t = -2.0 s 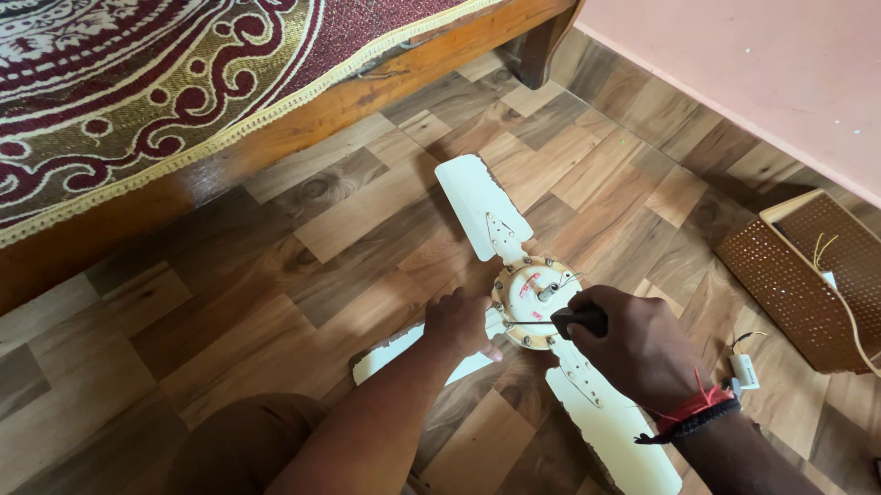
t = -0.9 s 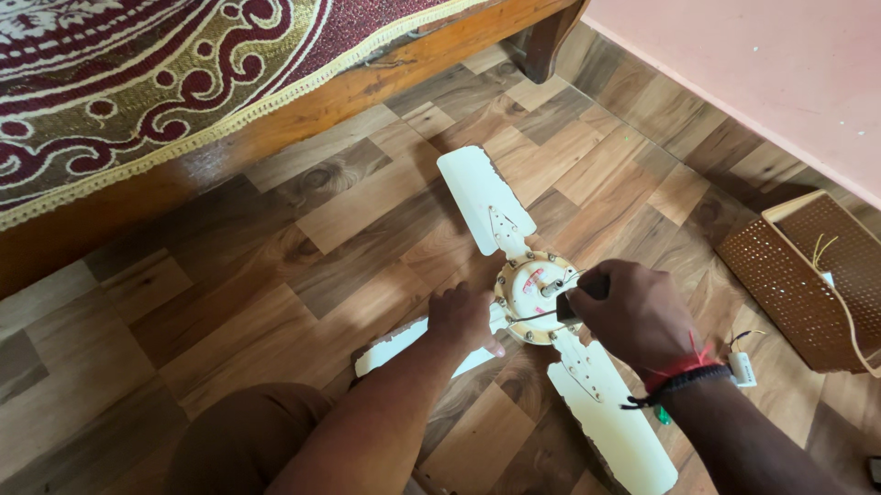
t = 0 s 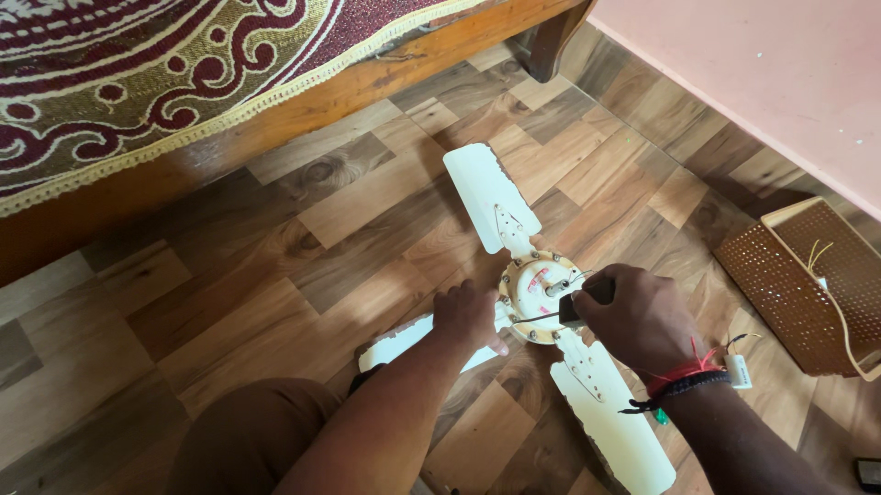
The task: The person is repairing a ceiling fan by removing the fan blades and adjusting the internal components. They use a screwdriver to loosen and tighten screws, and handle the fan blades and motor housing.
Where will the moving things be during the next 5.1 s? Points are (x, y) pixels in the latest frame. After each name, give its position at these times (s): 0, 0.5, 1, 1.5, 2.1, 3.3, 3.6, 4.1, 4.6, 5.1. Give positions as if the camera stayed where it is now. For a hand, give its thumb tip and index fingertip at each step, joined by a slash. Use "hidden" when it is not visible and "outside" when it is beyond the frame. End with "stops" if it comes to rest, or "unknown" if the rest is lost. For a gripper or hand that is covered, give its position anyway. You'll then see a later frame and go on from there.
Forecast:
black-handled screwdriver: (563, 309) (563, 308) (546, 316) (541, 313) (535, 315) (553, 319) (547, 323) (545, 324) (580, 332) (596, 328)
left hand: (504, 356)/(492, 299) (504, 357)/(492, 301) (507, 354)/(495, 303) (508, 328)/(492, 312) (511, 330)/(496, 315) (518, 325)/(494, 315) (517, 325)/(494, 315) (519, 325)/(497, 317) (518, 320)/(498, 312) (525, 324)/(502, 312)
right hand: (578, 298)/(594, 300) (576, 294)/(595, 298) (556, 330)/(554, 312) (549, 310)/(567, 320) (558, 319)/(555, 311) (550, 298)/(548, 315) (544, 309)/(553, 328) (559, 339)/(566, 340) (598, 356)/(587, 311) (615, 337)/(611, 315)

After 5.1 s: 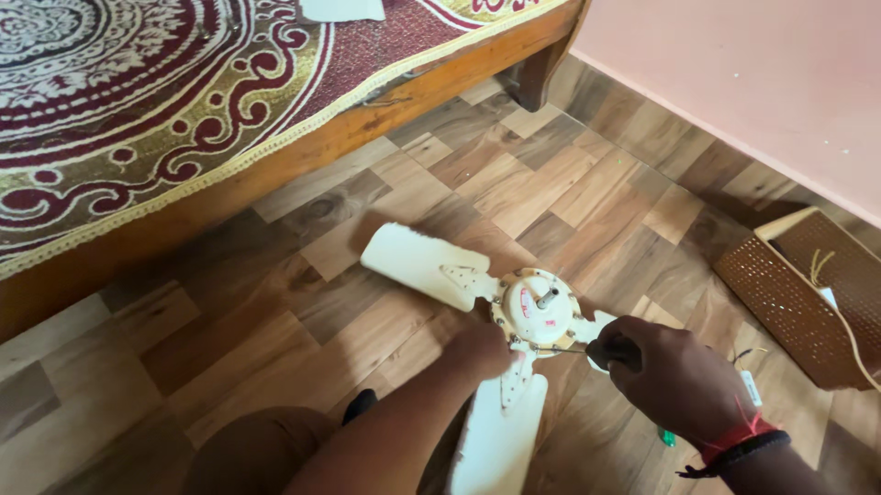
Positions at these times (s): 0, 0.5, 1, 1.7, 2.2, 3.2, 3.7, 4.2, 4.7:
black-handled screwdriver: (589, 352) (582, 347) (551, 344) (551, 349) (554, 349) (536, 321) (557, 331) (546, 329) (527, 334)
left hand: (524, 349)/(502, 338) (472, 356)/(470, 282) (485, 371)/(480, 312) (494, 381)/(482, 329) (492, 380)/(483, 331) (502, 350)/(489, 333) (507, 349)/(489, 328) (509, 353)/(495, 334) (507, 358)/(491, 341)
right hand: (608, 361)/(604, 338) (598, 361)/(599, 337) (562, 346)/(562, 329) (562, 346)/(564, 336) (572, 333)/(567, 339) (544, 244)/(545, 241) (575, 277)/(579, 257) (527, 294)/(552, 323) (510, 305)/(553, 331)

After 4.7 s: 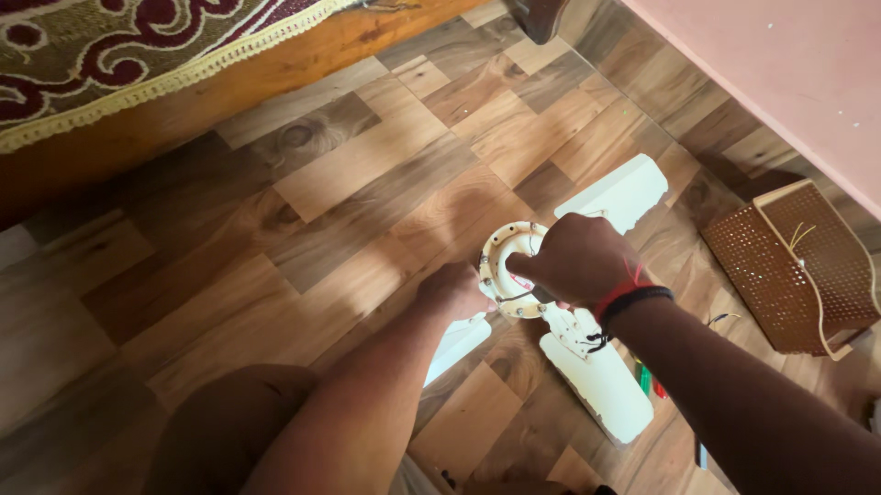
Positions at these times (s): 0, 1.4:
black-handled screwdriver: (527, 293) (560, 311)
left hand: (493, 311)/(476, 292) (515, 312)/(502, 283)
right hand: (512, 262)/(553, 291) (569, 321)/(559, 306)

